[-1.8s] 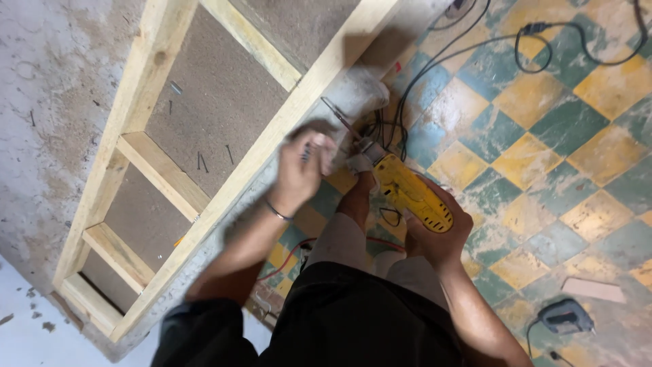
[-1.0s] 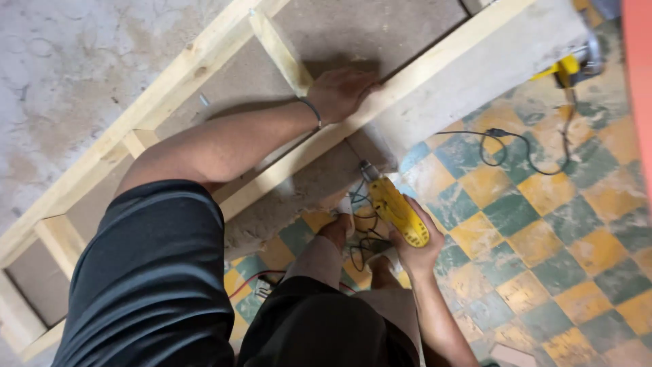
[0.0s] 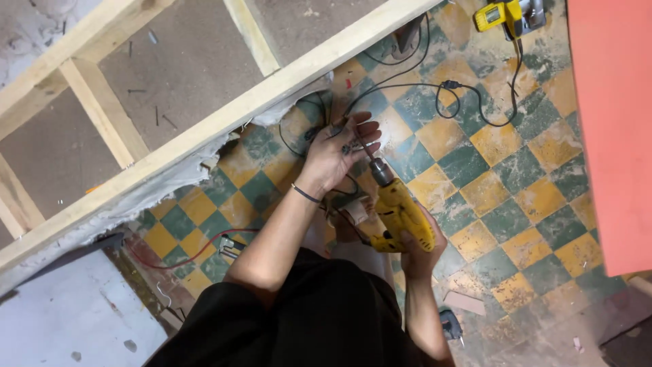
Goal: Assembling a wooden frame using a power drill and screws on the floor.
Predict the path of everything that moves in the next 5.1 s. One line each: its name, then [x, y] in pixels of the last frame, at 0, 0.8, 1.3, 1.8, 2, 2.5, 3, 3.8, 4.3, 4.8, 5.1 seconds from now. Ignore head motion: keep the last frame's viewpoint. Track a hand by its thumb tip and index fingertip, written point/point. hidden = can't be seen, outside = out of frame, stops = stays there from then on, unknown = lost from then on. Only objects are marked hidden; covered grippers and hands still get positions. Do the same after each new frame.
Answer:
yellow power drill: [401, 212] [455, 140] [478, 127] [476, 112] [473, 112] [456, 101] [505, 160] [529, 165] [508, 112] [504, 96] [482, 75]
handful of black screws: [347, 149] [418, 32] [422, 18] outside outside outside [450, 46] [480, 50] [444, 19] [437, 22] outside
ladder-like wooden frame: [183, 76] [183, 76] [183, 76] outside outside outside outside outside outside outside outside
left hand: [353, 127]/[360, 120] [433, 30]/[440, 19] [439, 9]/[443, 14] outside outside outside [458, 29]/[466, 30] [497, 44]/[497, 47] [462, 11]/[464, 9] [453, 3]/[460, 10] outside
right hand: [403, 233]/[422, 206] [457, 151]/[476, 143] [476, 137]/[497, 124] [477, 130]/[490, 108] [473, 134]/[485, 111] [454, 126]/[470, 99] [508, 182]/[513, 156] [527, 188]/[541, 158] [502, 126]/[524, 106] [493, 109]/[520, 87] [473, 103]/[496, 76]

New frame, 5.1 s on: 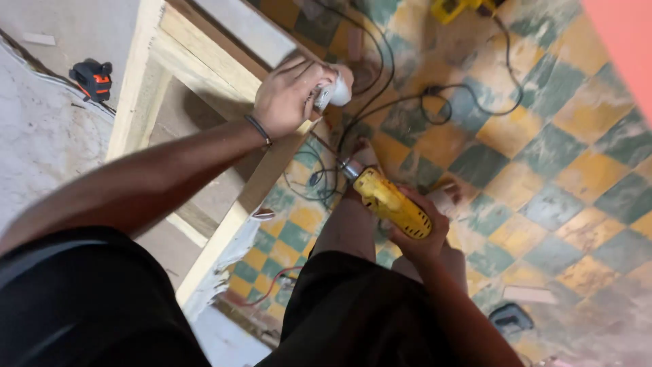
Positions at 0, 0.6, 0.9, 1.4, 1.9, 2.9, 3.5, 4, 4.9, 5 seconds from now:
yellow power drill: [390, 202] [414, 229] [465, 272] [461, 287] [455, 274] [414, 224] [386, 210] [426, 269] [416, 264] [409, 247]
handful of black screws: [314, 96] [205, 106] [222, 184] [365, 235] [348, 203] [326, 119] [320, 128] [350, 230] [329, 182] [319, 164]
ladder-like wooden frame: [173, 209] [138, 198] [164, 226] [180, 234] [180, 234] [177, 206] [171, 216] [170, 210] stops
left hand: [323, 98]/[328, 84] [218, 88]/[231, 82] [224, 175]/[237, 177] [362, 218]/[367, 208] [363, 189]/[367, 185] [332, 111]/[339, 106] [339, 116]/[342, 112] [356, 212]/[365, 206] [344, 173]/[351, 158] [332, 156]/[339, 141]
right hand: [388, 236]/[405, 200] [428, 251]/[419, 213] [491, 296]/[463, 269] [469, 322]/[469, 261] [451, 295]/[462, 258] [413, 252]/[422, 217] [378, 232]/[396, 196] [439, 299]/[431, 259] [414, 283]/[439, 258] [402, 264]/[429, 241]

